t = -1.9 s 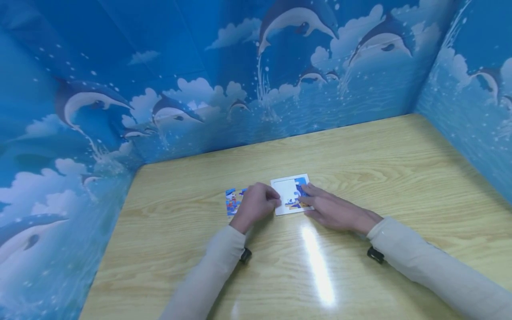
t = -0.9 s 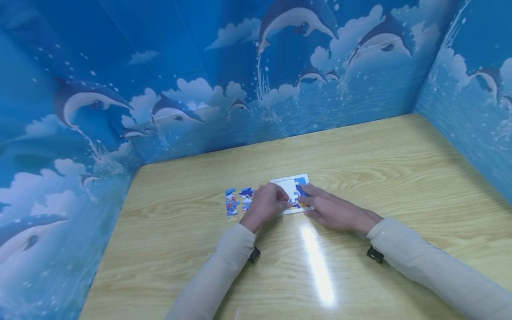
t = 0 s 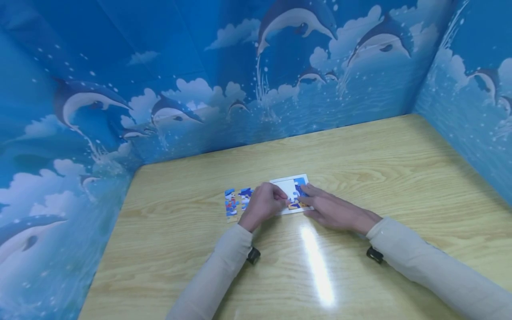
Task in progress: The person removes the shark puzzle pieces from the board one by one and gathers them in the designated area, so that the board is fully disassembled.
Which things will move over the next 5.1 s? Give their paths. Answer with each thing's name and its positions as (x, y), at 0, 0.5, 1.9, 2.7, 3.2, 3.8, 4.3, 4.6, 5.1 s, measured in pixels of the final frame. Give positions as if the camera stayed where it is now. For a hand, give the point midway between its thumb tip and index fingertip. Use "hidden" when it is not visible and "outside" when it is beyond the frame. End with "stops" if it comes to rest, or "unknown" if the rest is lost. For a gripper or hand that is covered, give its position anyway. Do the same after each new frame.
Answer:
yellow, white and blue puzzle piece: (294, 204) (293, 205) (259, 210) (249, 216) (247, 217) stops
left hand: (287, 203) (288, 202) (252, 209) (243, 216) (242, 216) (248, 212) (268, 198) (281, 193) (291, 188)

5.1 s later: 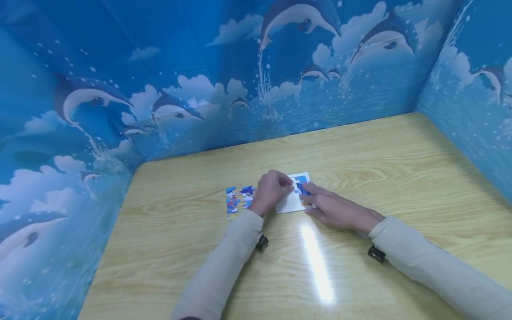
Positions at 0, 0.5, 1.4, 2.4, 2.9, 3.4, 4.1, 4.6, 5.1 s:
light blue corner puzzle piece: (301, 180) (301, 180) (301, 179) (301, 179) (294, 177) (280, 176) (264, 184) stops
left hand: (292, 186) (296, 187) (297, 185) (296, 184) (289, 182) (275, 181) (260, 188) (259, 191) (265, 186)

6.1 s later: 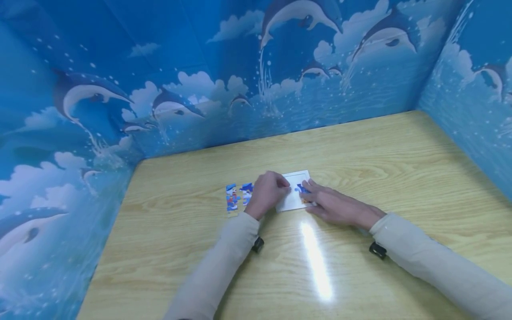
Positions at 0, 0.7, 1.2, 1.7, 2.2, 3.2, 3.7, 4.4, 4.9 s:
dark blue shark puzzle piece: (302, 188) (302, 188) (304, 190) (304, 189) (300, 189) (270, 192) (265, 195) (264, 198) hidden
left hand: (289, 188) (296, 191) (295, 192) (296, 191) (291, 190) (263, 193) (258, 197) (258, 197) (280, 196)

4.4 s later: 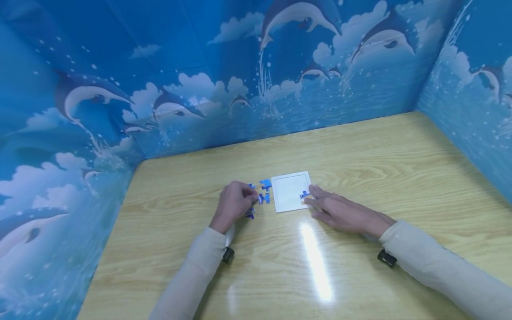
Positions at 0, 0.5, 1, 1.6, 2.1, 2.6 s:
orange and blue corner puzzle piece: (305, 198) (305, 198) (305, 198) (305, 198) (306, 198) (291, 196)
left hand: (257, 197) (280, 196) (298, 197) (301, 198) (300, 197) (286, 194)

